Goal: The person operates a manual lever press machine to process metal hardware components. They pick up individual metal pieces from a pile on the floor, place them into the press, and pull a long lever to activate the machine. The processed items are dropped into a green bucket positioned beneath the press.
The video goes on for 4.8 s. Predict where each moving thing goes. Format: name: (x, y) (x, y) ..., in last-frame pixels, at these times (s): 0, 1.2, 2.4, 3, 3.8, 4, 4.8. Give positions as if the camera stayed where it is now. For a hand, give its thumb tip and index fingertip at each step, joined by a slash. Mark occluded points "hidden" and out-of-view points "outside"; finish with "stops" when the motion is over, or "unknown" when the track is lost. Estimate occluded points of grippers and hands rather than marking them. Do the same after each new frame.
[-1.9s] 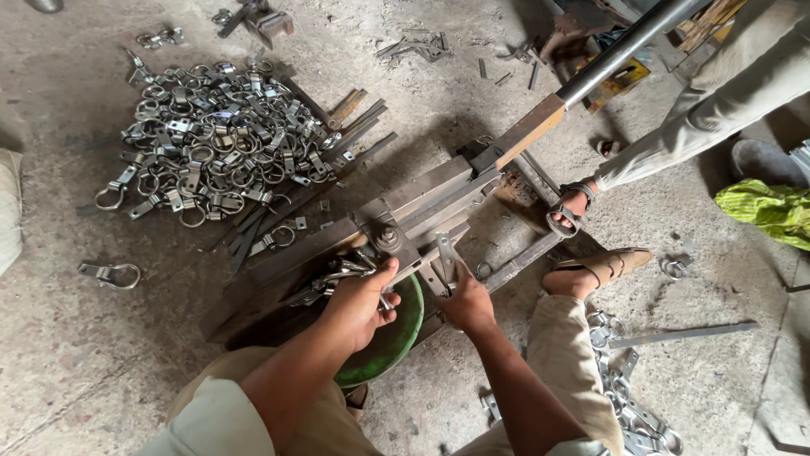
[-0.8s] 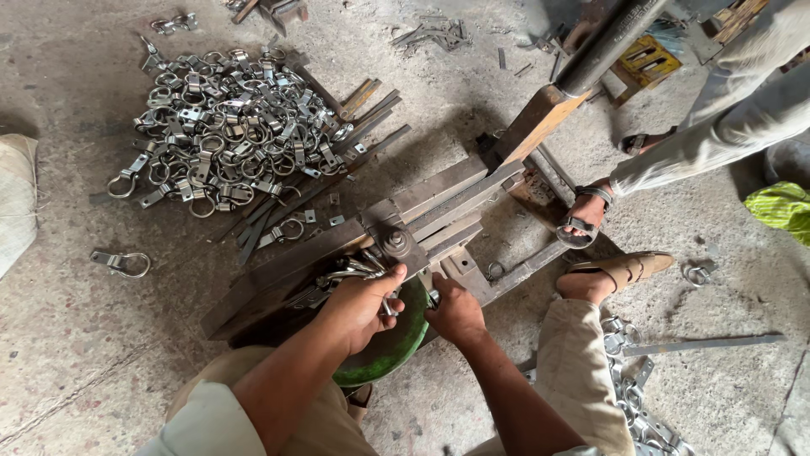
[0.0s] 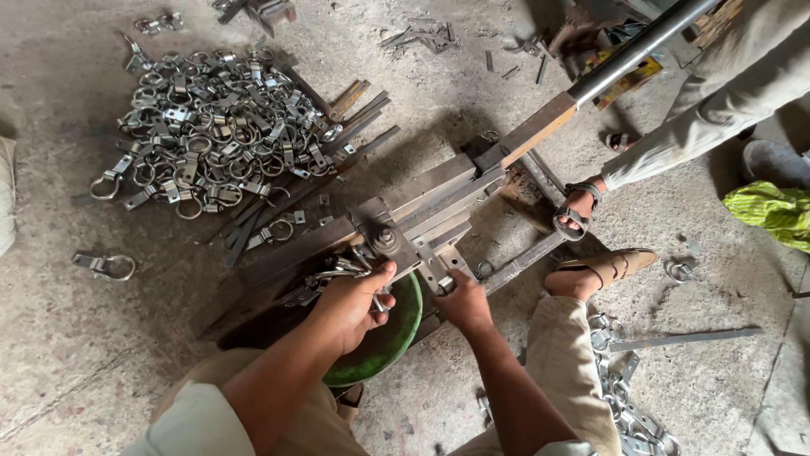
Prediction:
metal bracket with ring: (442, 279) (420, 278) hidden hidden hidden hidden hidden
metal bracket with ring: hidden hidden hidden (404, 317) (429, 286) (427, 287) (441, 293)
left hand: (393, 267)/(389, 275) (398, 270)/(398, 278) (402, 273)/(404, 279) (406, 274)/(411, 288) (402, 275)/(404, 276) (401, 275)/(403, 277) (397, 273)/(397, 279)
right hand: (429, 296)/(445, 272) (408, 296)/(424, 275) (450, 259)/(444, 261) (414, 292)/(397, 292) (417, 304)/(433, 269) (414, 306)/(429, 269) (426, 310)/(446, 286)

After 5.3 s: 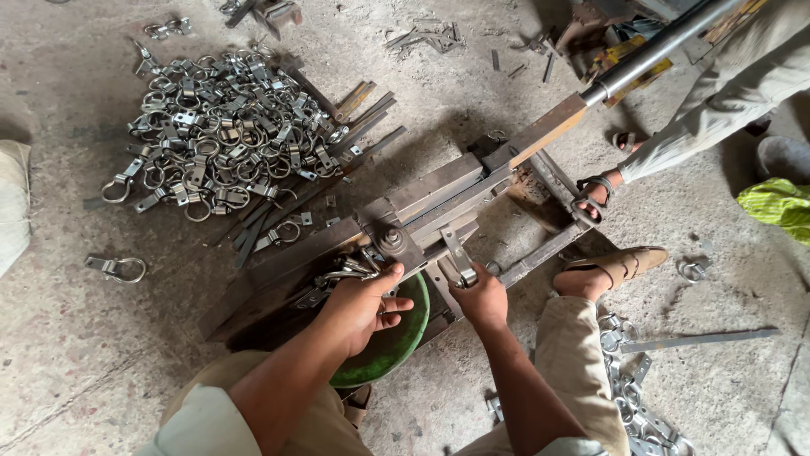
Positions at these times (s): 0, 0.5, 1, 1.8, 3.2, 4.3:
bunch of metal ring brackets: (361, 267) (365, 267) (364, 269) (367, 271) (373, 297) (362, 283)
metal bracket with ring: (461, 260) (439, 260) (426, 275) (443, 281) (197, 215) (197, 215)
metal bracket with ring: hidden hidden hidden hidden (452, 260) (433, 291)
left hand: (399, 268)/(398, 277) (401, 270)/(402, 280) (401, 271)/(402, 281) (403, 272)/(405, 293) (414, 303)/(412, 325) (383, 270)/(384, 287)
right hand: (449, 284)/(472, 265) (426, 280)/(443, 260) (410, 288)/(425, 269) (433, 300)/(450, 288) (445, 293)/(466, 255) (422, 310)/(434, 269)

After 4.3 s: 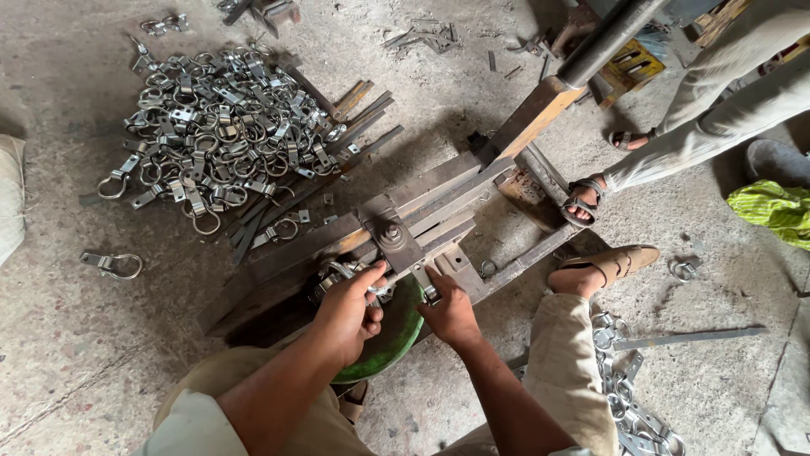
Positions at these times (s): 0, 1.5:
right hand: (418, 306)/(429, 266) (409, 287)/(425, 267)

